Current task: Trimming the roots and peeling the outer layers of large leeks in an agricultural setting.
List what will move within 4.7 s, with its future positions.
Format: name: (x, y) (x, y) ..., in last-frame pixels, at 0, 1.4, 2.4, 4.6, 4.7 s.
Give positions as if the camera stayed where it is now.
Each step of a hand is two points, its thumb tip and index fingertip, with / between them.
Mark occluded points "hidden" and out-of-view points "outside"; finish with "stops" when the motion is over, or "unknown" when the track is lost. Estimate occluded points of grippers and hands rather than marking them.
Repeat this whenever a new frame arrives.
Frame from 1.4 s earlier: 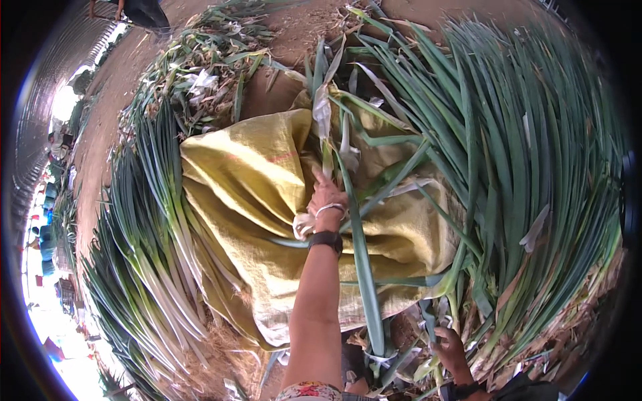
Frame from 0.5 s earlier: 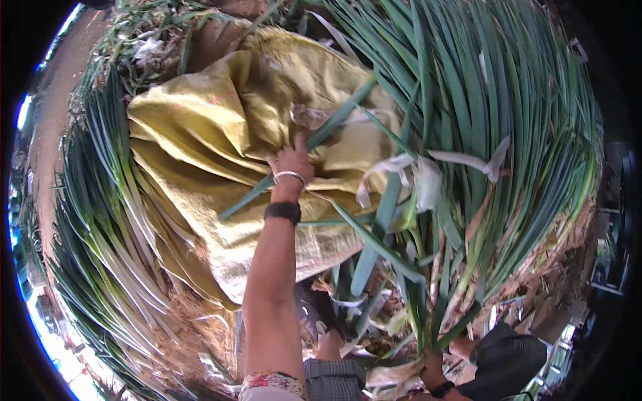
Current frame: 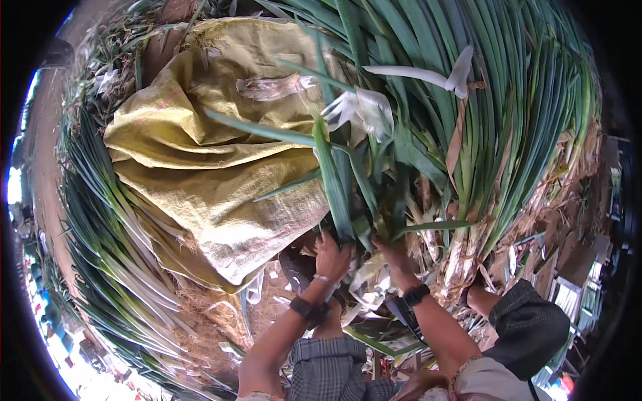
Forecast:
yellow woven sack: (226, 155) (226, 155) (211, 135) (251, 203) (228, 198)
left hand: (352, 245)/(331, 229) (303, 242)/(285, 222) (301, 204)/(285, 145) (318, 227)/(312, 187) (362, 238)/(346, 196)
right hand: (376, 237)/(383, 225) (326, 32)/outside (570, 346)/(581, 314) (579, 345)/(582, 316) (569, 340)/(571, 314)

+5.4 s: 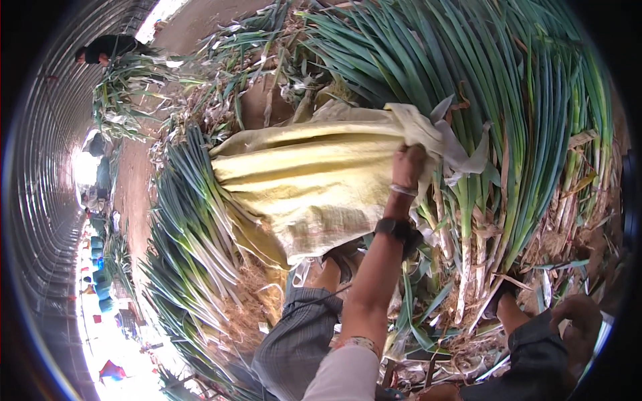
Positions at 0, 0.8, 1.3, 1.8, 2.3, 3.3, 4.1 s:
yellow woven sack: (311, 180) (339, 328) (288, 185) (270, 176) (257, 189) stops
left hand: (420, 157)/(420, 149) (382, 399)/(397, 371) (352, 188)/(358, 152) (267, 211)/(264, 201) (353, 191)/(352, 189) (421, 228)/(411, 225) (479, 353)/(482, 319)
right hand: (543, 315)/(554, 304) (549, 332)/(551, 295) (549, 339)/(550, 317) (547, 309)/(547, 278) (548, 305)/(545, 273) (549, 339)/(554, 306) (590, 336)/(605, 307)

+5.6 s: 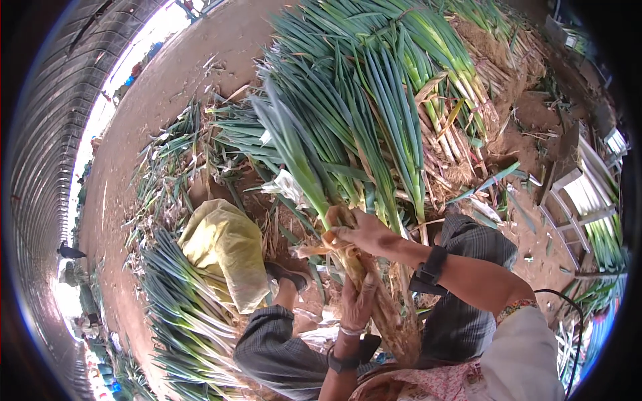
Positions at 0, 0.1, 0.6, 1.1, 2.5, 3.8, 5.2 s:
large leek: (329, 216) (324, 221) (324, 215) (387, 182) (441, 150) (498, 180) (464, 156)
left hand: (365, 274)/(359, 261) (360, 275)/(354, 263) (361, 283)/(343, 268) (381, 239)/(359, 217) (363, 230)/(362, 215) (377, 347)/(381, 322) (322, 348)/(323, 337)
right hand: (341, 230)/(347, 225) (342, 227)/(344, 225) (337, 203)/(342, 193) (368, 170)/(362, 164) (414, 127)/(422, 122) (509, 121)/(507, 126) (475, 101)/(474, 99)

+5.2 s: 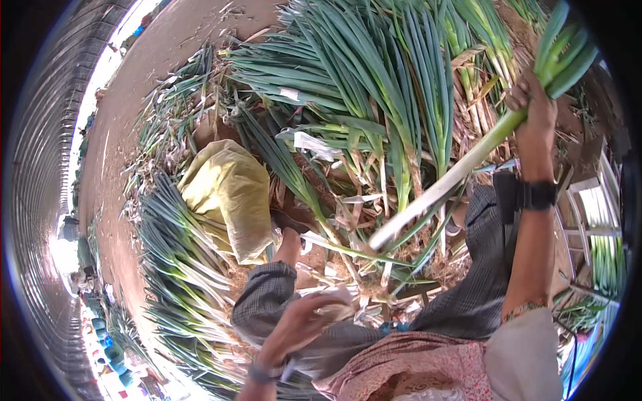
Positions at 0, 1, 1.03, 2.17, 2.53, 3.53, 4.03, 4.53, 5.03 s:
large leek: (510, 122) (477, 149) (469, 145) (488, 141) (504, 133) (534, 127) (563, 129) (536, 134) (528, 127)
large thick leek: (321, 219) (359, 177) (362, 175) (468, 138) (510, 129) (504, 136) (580, 134) (479, 160) (533, 141)
left hand: (327, 312)/(329, 300) (358, 191)/(372, 192) (361, 190)/(377, 191) (450, 198)/(441, 177) (407, 239)/(404, 233) (460, 215)/(457, 204) (417, 250)/(423, 248) (472, 202)/(476, 185) (463, 210)/(455, 200)
right hand: (524, 72)/(523, 70) (478, 112)/(473, 99) (467, 115)/(462, 103) (461, 113)/(475, 80) (487, 94)/(504, 72) (509, 101)/(514, 77) (556, 110)/(548, 81) (523, 114)/(523, 81) (510, 125)/(492, 73)

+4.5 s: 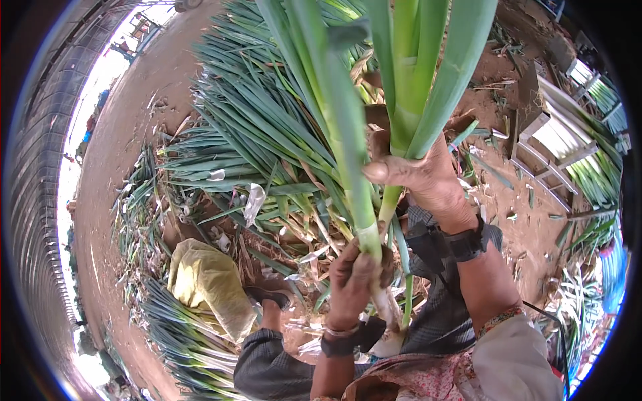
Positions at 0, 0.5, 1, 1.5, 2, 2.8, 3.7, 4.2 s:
large leek: (399, 165) (383, 166) (386, 166) (388, 159) (396, 150) (425, 131) (412, 140) (415, 140)
large thick leek: (361, 211) (366, 201) (362, 195) (367, 187) (373, 177) (410, 158) (390, 170) (392, 173)
left hand: (369, 252)/(378, 227) (365, 261)/(360, 251) (349, 246)/(332, 224) (323, 322)/(315, 312) (350, 340)/(343, 327) (393, 294)/(385, 278) (383, 287)/(378, 276) (381, 277)/(378, 270)
right hand: (362, 163)/(369, 107) (338, 193)/(327, 127) (344, 193)/(337, 132) (336, 171)/(338, 108) (349, 148)/(363, 110) (400, 102)/(399, 87) (367, 128)/(379, 117) (368, 127)/(380, 114)

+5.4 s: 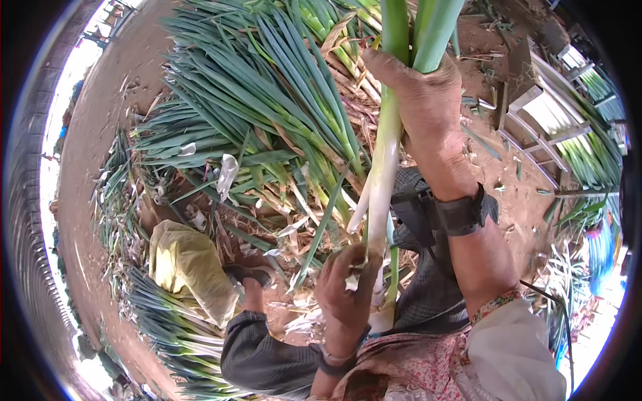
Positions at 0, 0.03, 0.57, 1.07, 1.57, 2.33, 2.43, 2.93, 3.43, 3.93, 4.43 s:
large leek: (419, 80) (418, 80) (431, 73) (430, 72) (457, 74) (425, 65) (431, 65) (512, 189) outside outside outside
large thick leek: (390, 120) (389, 120) (400, 109) (399, 106) (438, 89) (418, 75) (419, 62) (500, 207) outside outside outside
left hand: (371, 261)/(361, 250) (375, 254)/(365, 245) (385, 237)/(378, 233) (389, 233)/(379, 227) (326, 346)/(329, 345) (332, 348)/(316, 337) (302, 366)/(296, 361) (323, 333)/(273, 324) outside/(347, 400) outside outside
right hand: (373, 55)/(382, 48) (371, 56)/(381, 48) (387, 51)/(396, 44) (385, 47)/(399, 38) (428, 34)/(433, 42) (418, 27)/(418, 36) (432, 30)/(431, 38) (559, 163)/(511, 84) unknown

